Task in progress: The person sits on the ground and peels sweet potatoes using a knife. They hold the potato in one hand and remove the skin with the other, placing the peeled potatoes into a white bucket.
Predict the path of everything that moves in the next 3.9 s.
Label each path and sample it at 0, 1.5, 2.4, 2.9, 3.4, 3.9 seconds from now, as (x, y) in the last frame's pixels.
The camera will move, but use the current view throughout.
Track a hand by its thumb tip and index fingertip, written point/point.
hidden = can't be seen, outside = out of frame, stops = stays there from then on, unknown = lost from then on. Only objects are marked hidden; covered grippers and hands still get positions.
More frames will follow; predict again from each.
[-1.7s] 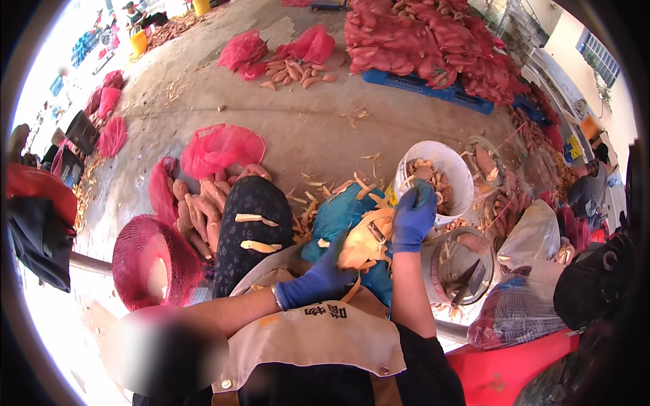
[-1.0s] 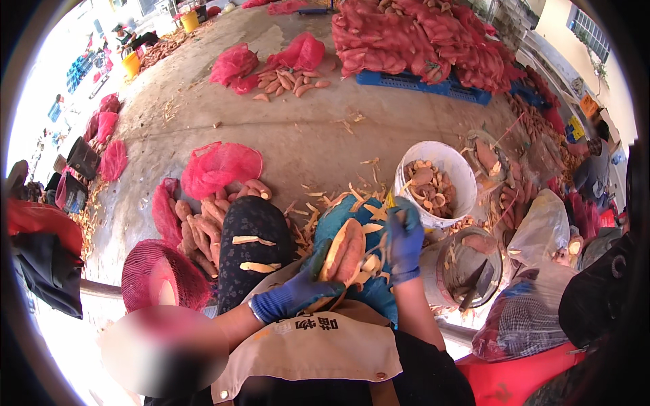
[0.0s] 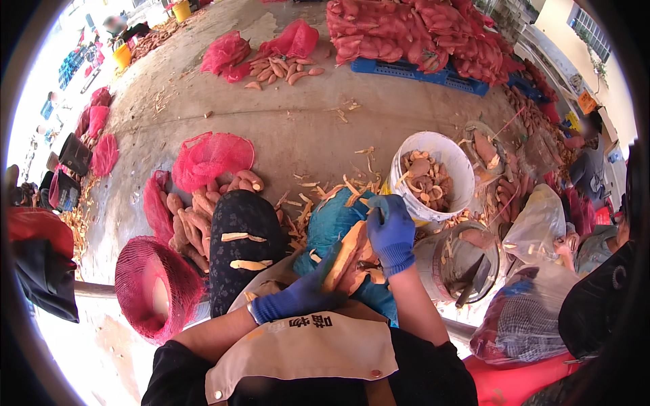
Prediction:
large sweet potato: (350, 259) (323, 208) (328, 231) (338, 244) (336, 241) (344, 250)
metal hand peeler: (371, 262) (375, 242) (388, 257) (397, 234) (351, 270) (377, 236)
left hand: (346, 300)/(336, 247) (339, 232)/(331, 205) (327, 220)/(333, 213) (339, 227)/(337, 210) (333, 227)/(335, 215) (341, 245)/(348, 233)
right hand: (384, 203)/(385, 198) (371, 206)/(368, 197) (402, 212)/(406, 197) (418, 188)/(421, 183) (357, 217)/(359, 209) (397, 190)/(401, 184)

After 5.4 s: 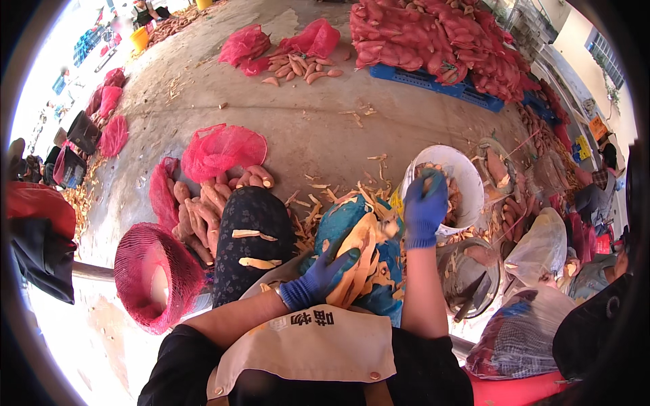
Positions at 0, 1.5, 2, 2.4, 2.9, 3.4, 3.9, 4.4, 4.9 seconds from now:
large sweet potato: (353, 259) (345, 248) (349, 247) (349, 252) (348, 254) (352, 266) (357, 261) stops
metal hand peeler: (396, 221) (385, 268) (363, 280) (381, 244) (362, 277) (399, 230) (370, 262) (367, 251) (377, 246)
left hand: (352, 258)/(357, 245) (340, 286)/(342, 250) (341, 266)/(340, 240) (342, 269)/(341, 241) (331, 267)/(338, 259) (337, 276)/(344, 256) (349, 288)/(346, 245) (351, 293)/(344, 250) (351, 294)/(344, 247)
right hand: (419, 182)/(422, 177) (398, 224)/(400, 215) (384, 225)/(388, 218) (405, 201)/(409, 198) (392, 214)/(392, 210) (422, 203)/(421, 201) (386, 207)/(389, 203) (393, 201)/(395, 198) (394, 196)/(399, 195)

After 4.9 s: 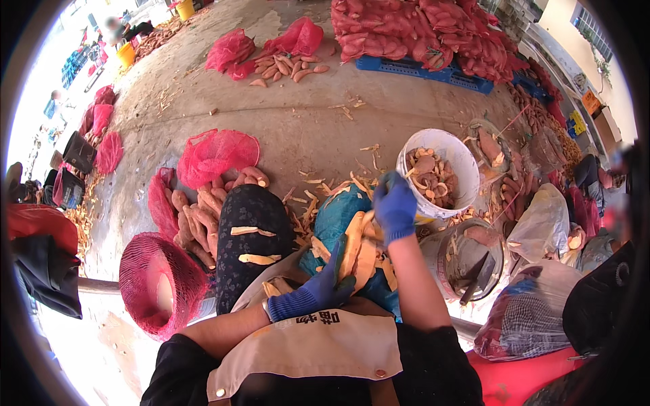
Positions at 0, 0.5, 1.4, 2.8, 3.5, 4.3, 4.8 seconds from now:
large sweet potato: (359, 251) (345, 250) (338, 227) (346, 243) (343, 241) (346, 245) (324, 233)
metal hand peeler: (374, 233) (383, 231) (385, 244) (386, 219) (368, 225) (370, 208) (400, 227)
left hand: (351, 283)/(340, 236) (340, 296)/(339, 233) (331, 212)/(347, 210) (346, 230)/(348, 215) (341, 227)/(346, 218) (346, 235)/(346, 217) (297, 233)/(328, 213)
right hand: (385, 181)/(390, 180) (382, 188)/(378, 185) (396, 198)/(395, 189) (400, 171)/(403, 166) (378, 176)/(382, 172) (384, 164)/(389, 159) (413, 191)/(415, 184)

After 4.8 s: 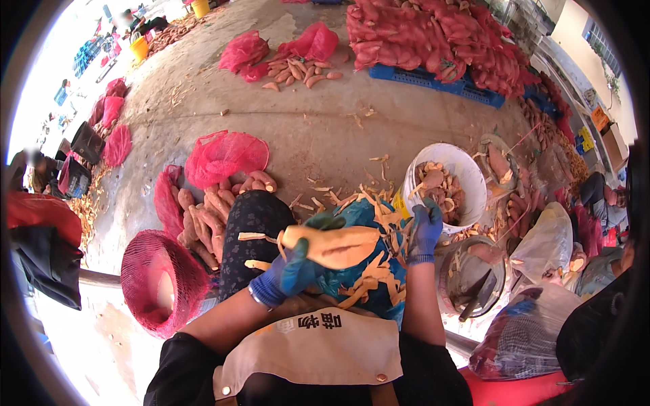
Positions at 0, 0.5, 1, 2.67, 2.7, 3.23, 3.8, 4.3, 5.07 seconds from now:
large sweet potato: (331, 246) (341, 266) (344, 259) (346, 267) (347, 266) (348, 267) (326, 240) (328, 276) (361, 274)
metal hand peeler: (406, 242) (387, 253) (361, 286) (388, 234) (387, 239) (371, 251) (393, 247) (384, 255) (402, 246)
left hand: (304, 245)/(336, 225) (325, 291)/(330, 251) (346, 254)/(356, 264) (341, 265)/(355, 264) (341, 263)/(355, 262) (340, 266)/(355, 264) (289, 242)/(329, 225) (305, 289)/(318, 253) (349, 293)/(343, 250)
right hand: (422, 207)/(424, 200) (400, 217)/(405, 207) (379, 234)/(382, 225) (410, 192)/(413, 189) (404, 195)/(406, 192) (383, 199)/(387, 195) (410, 214)/(413, 208) (403, 219)/(407, 209) (435, 207)/(440, 202)

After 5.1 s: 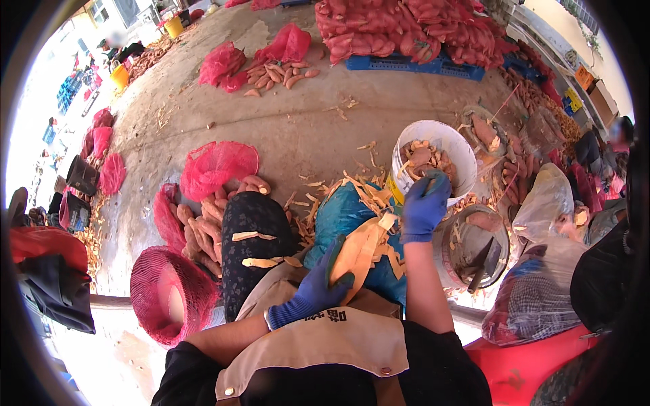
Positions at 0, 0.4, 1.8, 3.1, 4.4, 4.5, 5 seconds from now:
large sweet potato: (357, 257) (359, 257) (328, 207) (358, 241) (361, 238) (354, 238) (358, 246)
metal hand peeler: (395, 223) (379, 243) (389, 242) (371, 256) (401, 217) (416, 220) (404, 207)
left hand: (348, 277)/(337, 236) (353, 279)/(338, 238) (333, 207)/(341, 200) (354, 235)/(356, 226) (358, 232)/(360, 223) (357, 235)/(357, 221) (354, 270)/(349, 225)
right hand: (421, 180)/(425, 174) (398, 187)/(404, 180) (392, 203)/(390, 197) (378, 192)/(380, 189) (425, 183)/(426, 182) (437, 182)/(437, 182) (424, 169)/(424, 168)

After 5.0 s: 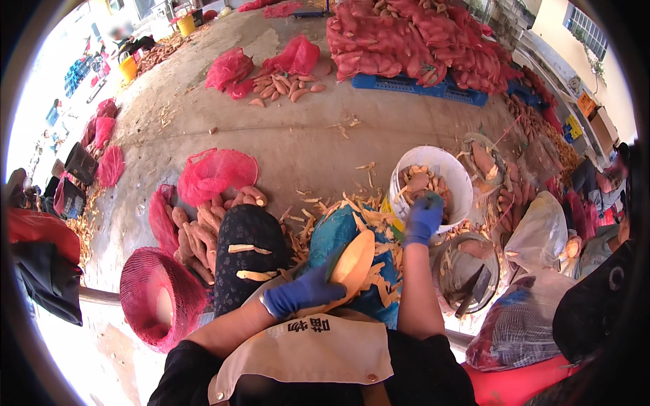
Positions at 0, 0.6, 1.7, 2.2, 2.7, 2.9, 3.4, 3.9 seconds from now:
large sweet potato: (350, 267) (345, 273) (351, 263) (350, 269) (349, 239) (335, 236) (347, 256) (328, 258)
metal hand peeler: (398, 231) (387, 234) (389, 261) (386, 278) (389, 276) (383, 295) (410, 205) (404, 229)
left hand: (345, 290)/(343, 246) (345, 290)/(346, 254) (342, 294)/(346, 246) (337, 323)/(348, 255) (320, 240)/(322, 230) (323, 227)/(324, 217) (359, 255)/(348, 220) (322, 233)/(337, 228)
right hand: (421, 196)/(421, 195) (411, 201)/(413, 201) (393, 219)/(388, 212) (381, 230)/(376, 222) (394, 241)/(395, 235) (375, 265)/(379, 254) (425, 178)/(424, 168) (419, 201)/(418, 197)

